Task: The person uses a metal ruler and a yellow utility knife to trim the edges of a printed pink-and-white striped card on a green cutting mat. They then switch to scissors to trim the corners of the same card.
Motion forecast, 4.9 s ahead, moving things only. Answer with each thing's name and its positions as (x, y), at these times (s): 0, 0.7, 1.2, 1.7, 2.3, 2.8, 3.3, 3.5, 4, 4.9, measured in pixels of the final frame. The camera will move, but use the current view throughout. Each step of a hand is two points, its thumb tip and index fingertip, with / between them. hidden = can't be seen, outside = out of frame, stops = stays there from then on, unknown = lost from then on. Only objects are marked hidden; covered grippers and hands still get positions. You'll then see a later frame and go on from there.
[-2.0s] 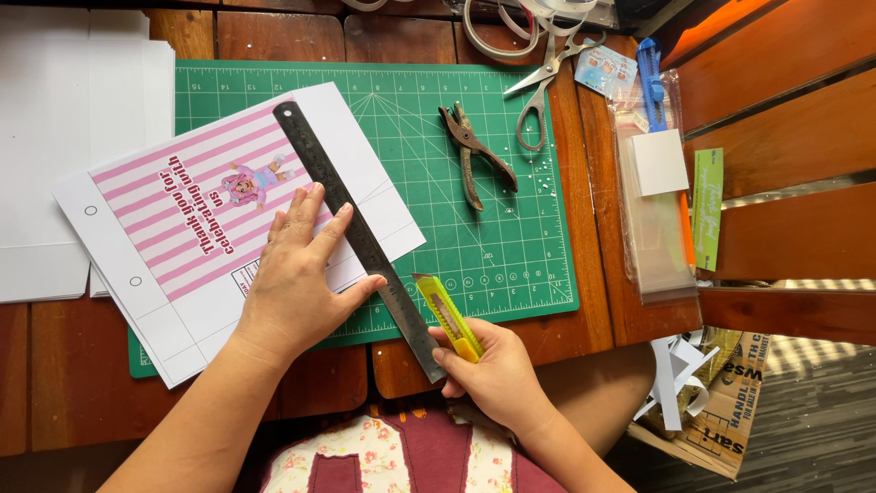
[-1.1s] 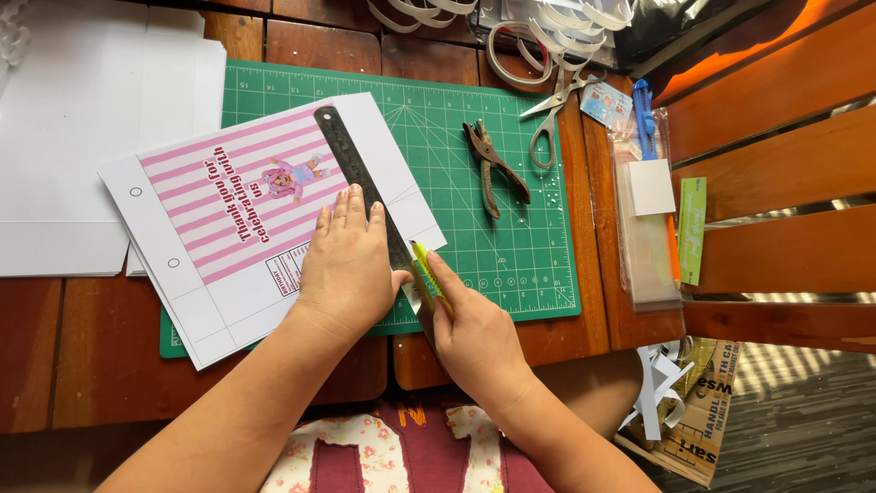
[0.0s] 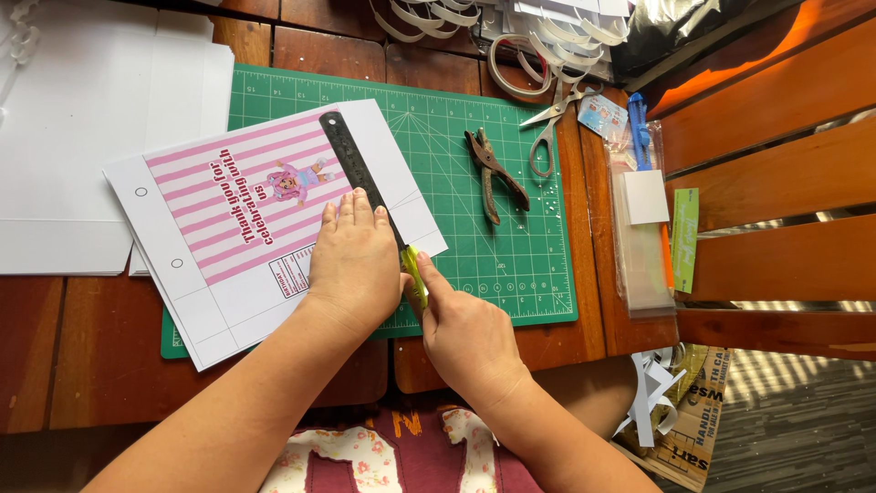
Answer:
pink-and-white striped printed card: (278, 227) (278, 227) (278, 227) (283, 224) (330, 220) (336, 217) (339, 216) (339, 218) (304, 230) (274, 272)
metal ruler: (385, 230) (387, 231) (393, 241) (388, 238) (402, 237) (402, 237) (399, 236) (403, 236) (427, 228) (468, 214)
yellow utility knife: (416, 279) (426, 296) (468, 297) (436, 328) (448, 319) (449, 320) (451, 320) (453, 320) (473, 313) (494, 306)
left hand: (406, 283)/(378, 212) (411, 280)/(380, 207) (406, 286)/(373, 211) (201, 316)/(147, 297) (256, 305)/(181, 278) (271, 275)/(210, 267) (283, 283)/(255, 270) (233, 292)/(246, 320) (152, 341)/(170, 390) (145, 303)/(97, 272)
right hand: (431, 306)/(416, 253) (435, 318)/(430, 271) (470, 324)/(473, 299) (427, 362)/(454, 339) (438, 346)/(447, 349) (438, 347)/(447, 350) (439, 348)/(447, 349) (438, 348)/(449, 350) (450, 346)/(463, 343) (466, 335)/(478, 325)

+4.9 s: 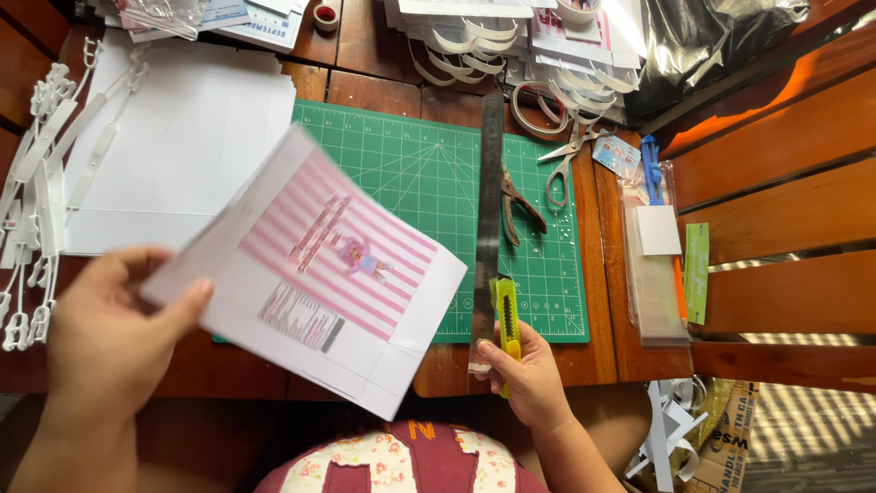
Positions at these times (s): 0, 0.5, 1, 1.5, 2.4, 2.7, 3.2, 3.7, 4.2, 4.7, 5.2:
pink-and-white striped printed card: (315, 274) (394, 167) (396, 174) stops
metal ruler: (487, 236) (478, 232) (460, 238) (385, 277) (387, 286) stops
yellow utility knife: (508, 320) (505, 320) (496, 330) (446, 348) (447, 357) (447, 356) (447, 357) (447, 356) (447, 355) (447, 355) (469, 347)
left hand: (211, 288)/(177, 260) (309, 110)/(292, 93) (319, 158)/(287, 129) (390, 292)/(373, 229) stops
right hand: (480, 347)/(492, 338) (477, 346)/(488, 323) (474, 355)/(482, 330) (435, 380)/(430, 358) (438, 389)/(428, 348) (440, 386)/(429, 345) (441, 388)/(427, 343) (441, 388)/(429, 342) (440, 385)/(429, 343) (439, 386)/(428, 342) (458, 380)/(449, 338)

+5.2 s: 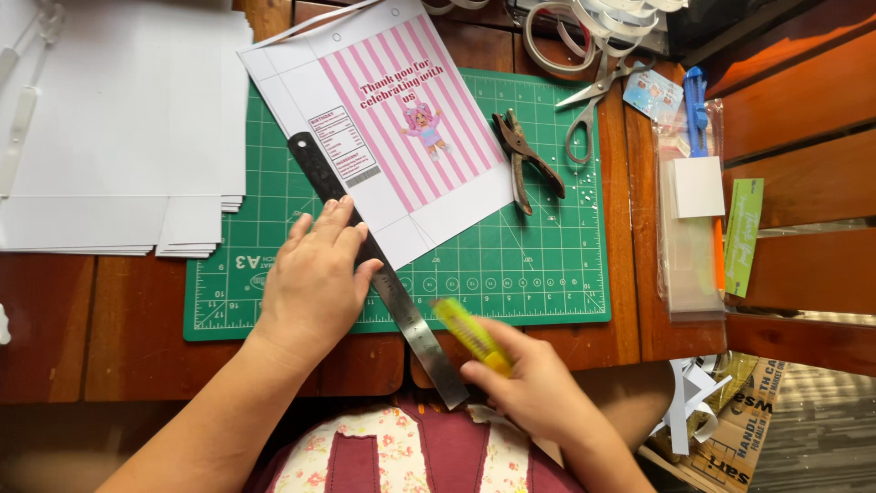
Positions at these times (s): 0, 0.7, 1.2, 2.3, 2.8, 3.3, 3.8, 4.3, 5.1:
metal ruler: (376, 270) (372, 256) (374, 254) (372, 255) (373, 258) (378, 260) (381, 265) (381, 254) (412, 240)
yellow utility knife: (472, 336) (393, 267) (392, 270) (389, 281) (402, 295) (419, 303) (443, 345) (471, 339) (469, 332)
left hand: (371, 262)/(364, 226) (383, 268)/(361, 244) (382, 267)/(365, 244) (378, 264)/(364, 237) (380, 267)/(363, 232) (380, 265)/(363, 232) (366, 250)/(354, 226) (355, 226)/(339, 204) (416, 261)/(400, 200)
right hand: (459, 373)/(449, 325) (408, 301)/(396, 244) (405, 304)/(393, 246) (405, 311)/(387, 254) (417, 328)/(406, 275) (431, 338)/(422, 286) (430, 394)/(455, 356) (442, 378)/(459, 356) (457, 361)/(469, 316)

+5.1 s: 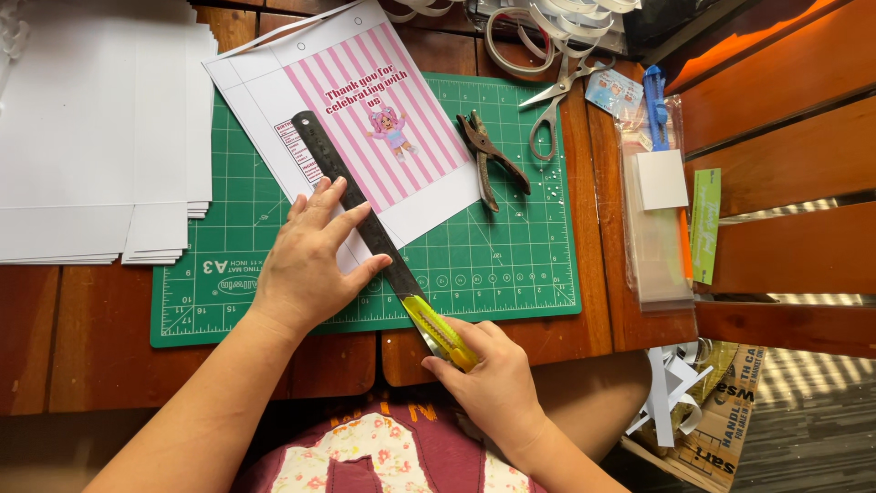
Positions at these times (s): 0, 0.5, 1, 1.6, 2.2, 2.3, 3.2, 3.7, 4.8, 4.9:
yellow utility knife: (439, 333) (441, 334) (441, 331) (441, 329) (442, 329) (443, 327) (397, 245) (395, 247) (407, 277) (408, 281)
right hand: (428, 363)/(439, 317) (430, 362)/(440, 318) (432, 361)/(440, 319) (433, 358)/(439, 317) (432, 359)/(438, 320) (432, 358)/(438, 320) (411, 278)/(403, 225) (411, 283)/(399, 227) (423, 306)/(408, 249) (424, 309)/(410, 254)

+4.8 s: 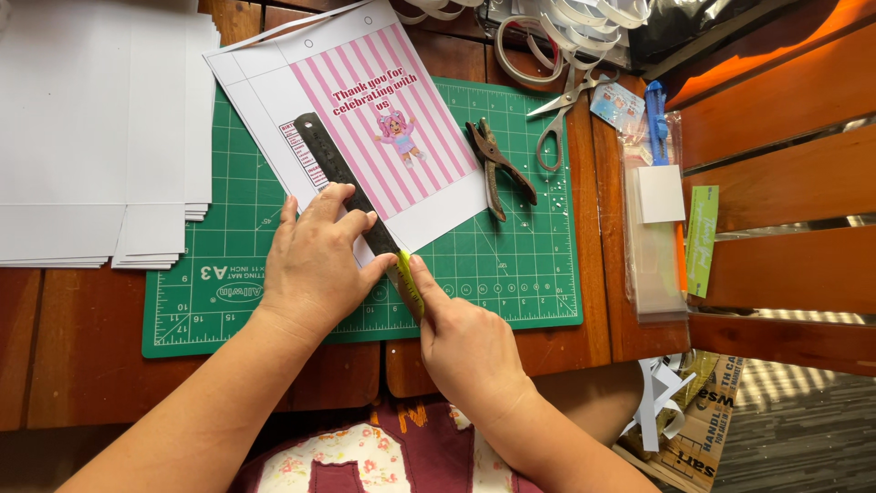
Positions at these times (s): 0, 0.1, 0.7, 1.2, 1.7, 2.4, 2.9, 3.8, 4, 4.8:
yellow utility knife: (411, 286) (412, 290) (461, 306) (461, 331) (465, 327) (471, 329) (473, 332) (474, 332) (483, 317) (409, 250)
left hand: (390, 265)/(371, 221) (389, 265)/(372, 220) (392, 267)/(372, 221) (390, 256)/(355, 206) (394, 261)/(361, 212) (394, 262)/(365, 216) (393, 260)/(367, 223) stops
right hand: (427, 316)/(413, 257) (428, 319)/(415, 263) (447, 339)/(462, 307) (459, 365)/(466, 336) (468, 354)/(466, 328) (476, 355)/(473, 329) (476, 359)/(473, 332) (477, 357)/(474, 331) (460, 354)/(476, 315) (422, 279)/(411, 231)

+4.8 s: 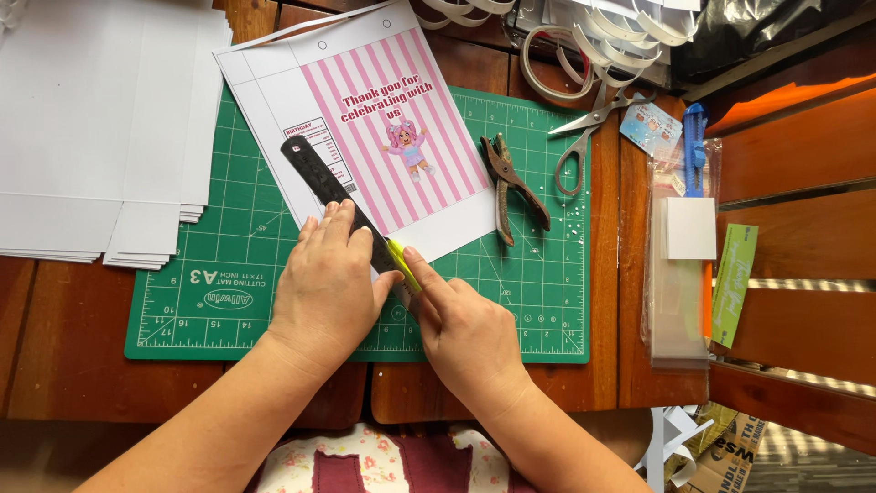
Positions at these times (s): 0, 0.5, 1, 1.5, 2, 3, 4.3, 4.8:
metal ruler: (385, 259) (382, 260) (380, 255) (380, 255) (382, 252) (380, 255) (567, 246) (567, 247)
yellow utility knife: (407, 268) (400, 268) (393, 266) (400, 276) (417, 297) (465, 315) (584, 323) (669, 297)
left hand: (392, 281)/(364, 240) (389, 283)/(361, 240) (390, 283)/(363, 242) (389, 280)/(361, 242) (394, 279)/(359, 234) (389, 282)/(356, 242) (355, 273)/(349, 264) (344, 238)/(342, 233)
right hand: (417, 300)/(410, 249) (415, 301)/(403, 249) (416, 306)/(395, 251) (423, 318)/(401, 258) (435, 330)/(415, 274) (441, 352)/(471, 323) (556, 351)/(575, 337) (661, 320)/(653, 311)

